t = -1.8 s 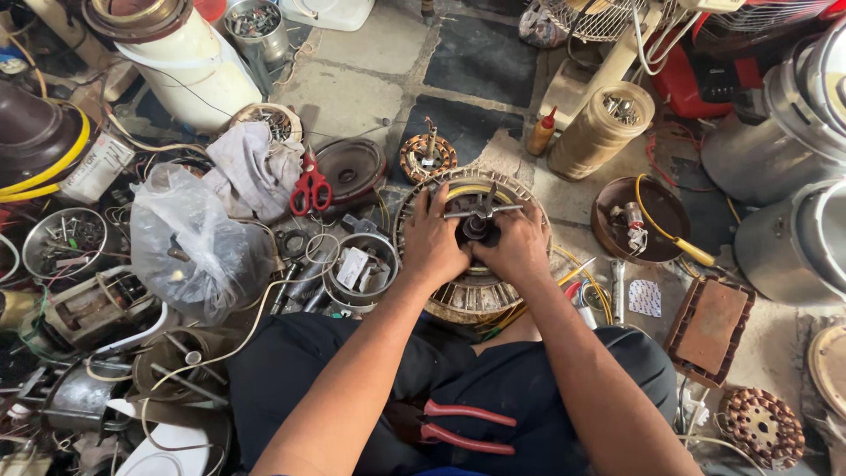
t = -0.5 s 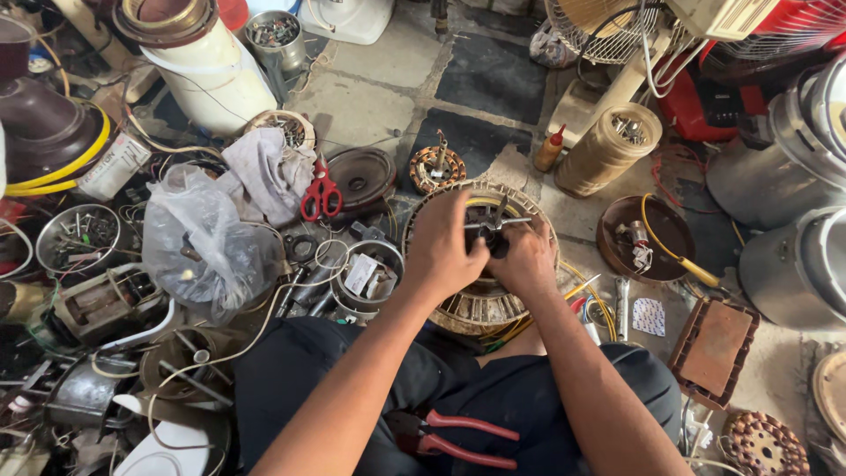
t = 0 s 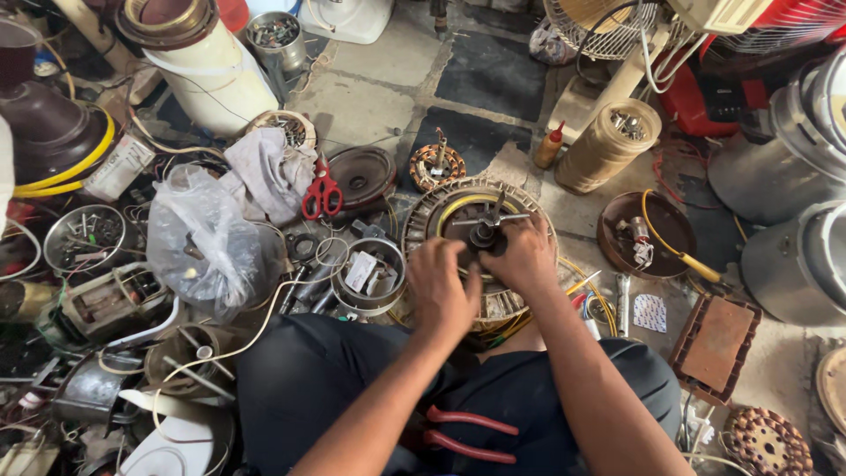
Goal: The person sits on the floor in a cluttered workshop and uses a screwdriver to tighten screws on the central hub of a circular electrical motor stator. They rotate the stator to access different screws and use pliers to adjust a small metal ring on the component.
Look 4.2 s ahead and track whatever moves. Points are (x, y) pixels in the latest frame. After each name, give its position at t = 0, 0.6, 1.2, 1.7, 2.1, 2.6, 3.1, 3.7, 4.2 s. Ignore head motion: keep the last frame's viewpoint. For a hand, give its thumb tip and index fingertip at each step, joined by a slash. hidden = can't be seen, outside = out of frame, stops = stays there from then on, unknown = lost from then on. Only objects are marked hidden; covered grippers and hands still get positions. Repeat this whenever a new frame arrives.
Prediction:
round brown motor cover with gold rim: (481, 239) (473, 239) (472, 240) (472, 238) (478, 238) (486, 245) (488, 245) (489, 250) (491, 254)
metal bearing puller with T-handle: (488, 227) (472, 226) (472, 226) (474, 225) (478, 222) (492, 221) (495, 219) (497, 216) (498, 207)
left hand: (470, 264)/(452, 236) (478, 251)/(457, 230) (476, 252)/(455, 234) (475, 253)/(456, 239) (475, 244)/(458, 226) (500, 230)/(483, 211) (504, 230)/(485, 213) (506, 227)/(487, 212) (509, 212)/(488, 209)
right hand: (486, 259)/(503, 228) (484, 242)/(474, 199) (488, 244)/(467, 203) (490, 246)/(469, 208) (493, 245)/(479, 209) (503, 241)/(496, 193) (512, 243)/(502, 205) (516, 253)/(515, 224) (512, 257)/(513, 234)

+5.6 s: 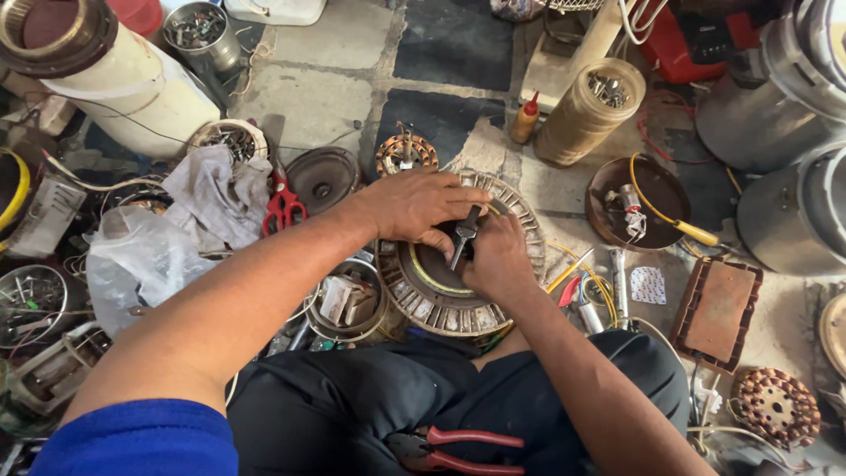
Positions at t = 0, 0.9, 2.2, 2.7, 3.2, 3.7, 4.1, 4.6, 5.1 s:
metal bearing puller with T-handle: (465, 233) (467, 232) (464, 222) (465, 218) (467, 217) (466, 208) stops
left hand: (445, 258)/(455, 218) (466, 266)/(454, 216) (475, 237)/(451, 209) (482, 224)/(448, 224) (482, 217)/(451, 215) (497, 222)/(461, 212) (498, 219)/(458, 208) (484, 225)/(449, 209) (471, 216)/(443, 203)
right hand: (455, 255)/(468, 220) (454, 263)/(471, 226) (451, 267)/(469, 239) (445, 265)/(470, 220) (449, 258)/(473, 221) (449, 254)/(469, 226) (454, 249)/(467, 232) (439, 252)/(458, 226) (438, 250)/(450, 219)

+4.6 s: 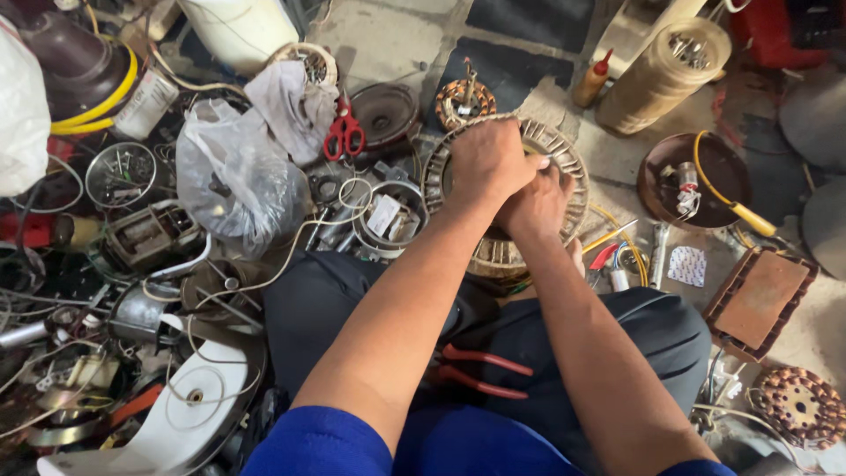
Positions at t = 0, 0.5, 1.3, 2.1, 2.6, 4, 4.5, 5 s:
round brown motor cover with gold rim: (505, 192) (501, 194) (507, 179) (511, 184) (500, 180) (512, 210) (511, 174) (508, 173)
metal bearing puller with T-handle: (525, 153) (524, 147) (522, 145) (512, 180) (502, 170) (495, 212) (527, 162) (521, 152)
left hand: (546, 161)/(513, 142) (534, 152)/(507, 136) (543, 148)/(547, 127) (473, 165)/(467, 133) (495, 196)/(486, 165) (483, 220)/(486, 131) (500, 183)/(486, 104) (506, 189)/(502, 157)
right hand: (491, 189)/(515, 166) (491, 187)/(509, 158) (484, 212)/(519, 155) (559, 212)/(544, 206) (507, 179)/(505, 143) (689, 173)/(670, 147) (567, 126)/(530, 135) (549, 131)/(519, 134)

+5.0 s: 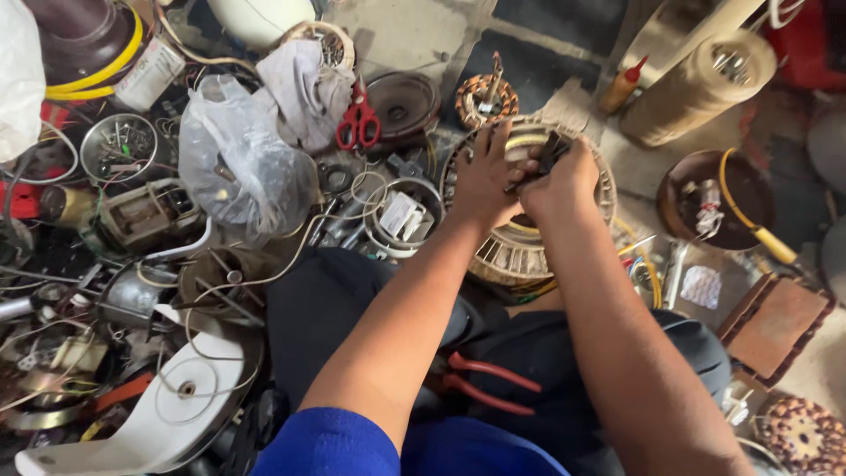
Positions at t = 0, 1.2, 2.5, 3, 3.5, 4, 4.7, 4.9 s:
round brown motor cover with gold rim: (531, 180) (540, 180) (533, 177) (547, 169) (542, 169) (541, 175) (543, 181) (550, 159)
metal bearing puller with T-handle: (546, 159) (546, 152) (546, 139) (561, 135) (554, 137) (538, 150) (548, 155) (546, 156)
left hand: (528, 197)/(526, 162) (549, 196)/(541, 149) (525, 182)/(535, 137) (539, 182)/(541, 137) (527, 184)/(529, 139) (530, 189)/(546, 133) (539, 194)/(544, 149) (551, 180)/(540, 147)
right hand: (579, 139)/(548, 140) (540, 126)/(531, 139) (529, 140)/(548, 130) (536, 138)/(564, 135) (527, 139)/(546, 130) (529, 150)/(537, 132) (531, 156)/(533, 114) (606, 132)/(628, 102)

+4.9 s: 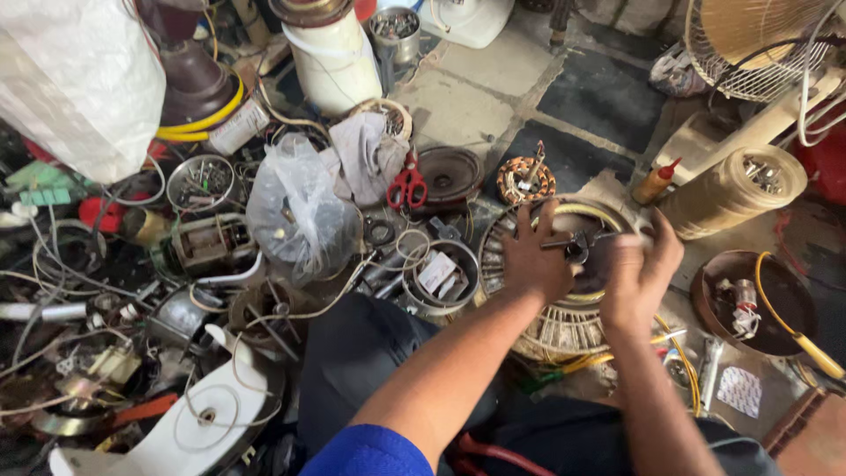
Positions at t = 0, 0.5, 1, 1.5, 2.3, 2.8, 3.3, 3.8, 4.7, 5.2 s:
round brown motor cover with gold rim: (579, 251) (561, 252) (569, 251) (568, 259) (581, 253) (580, 251) (568, 255) (568, 275) (582, 241) (584, 245)
metal bearing puller with T-handle: (575, 247) (571, 238) (573, 241) (577, 233) (570, 233) (570, 232) (572, 244) (571, 244) (587, 234) (584, 223)
left hand: (578, 271)/(570, 238) (576, 260)/(557, 232) (575, 266)/(557, 226) (567, 268)/(567, 234) (565, 249)/(548, 227) (562, 250)/(549, 225) (572, 271)/(564, 229) (549, 277)/(579, 228) (575, 253)/(558, 231) (570, 246)/(556, 220)
right hand: (640, 240)/(662, 213) (624, 223)/(600, 217) (620, 218)/(573, 226) (578, 198)/(562, 216) (551, 241)/(607, 217) (550, 231)/(592, 210) (548, 243)/(570, 224) (550, 259)/(561, 253) (567, 242)/(633, 212) (557, 223)/(605, 202)

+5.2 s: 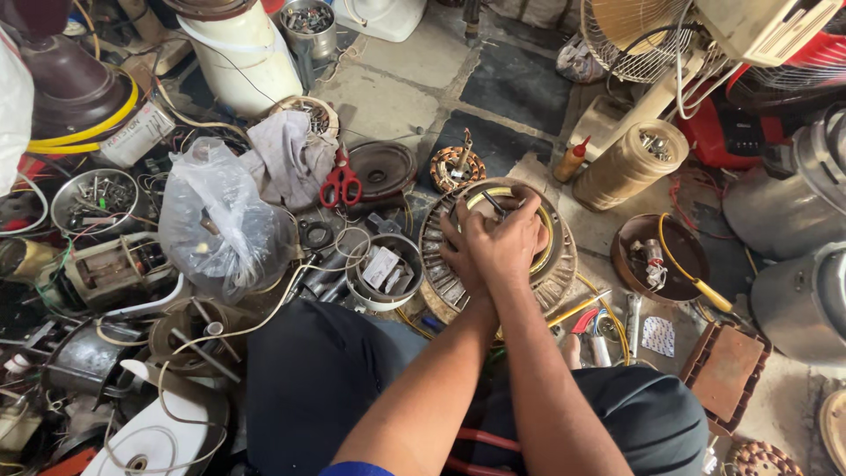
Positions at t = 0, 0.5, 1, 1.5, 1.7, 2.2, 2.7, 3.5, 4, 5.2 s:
round brown motor cover with gold rim: (506, 233) (497, 252) (506, 250) (507, 248) (505, 232) (505, 237) (507, 232) (507, 231) (500, 244) (513, 238)
metal bearing puller with T-handle: (501, 212) (503, 232) (500, 222) (516, 218) (516, 218) (502, 212) (503, 213) (507, 215) (506, 213) (513, 201)
left hand: (493, 235)/(478, 211) (500, 256)/(502, 215) (490, 260)/(501, 196) (498, 262)/(491, 234) (518, 243)/(492, 223) (507, 237)/(485, 215) (498, 231)/(487, 213) (508, 238)/(497, 201) (493, 255)/(506, 194) (499, 237)/(485, 217)
right hand: (477, 214)/(517, 190) (481, 236)/(493, 209) (473, 233)/(483, 221) (513, 202)/(521, 175) (538, 223)/(572, 190) (472, 215)/(523, 193) (469, 212)/(512, 201) (487, 205)/(505, 208) (483, 226)/(500, 223) (487, 224)/(482, 198)

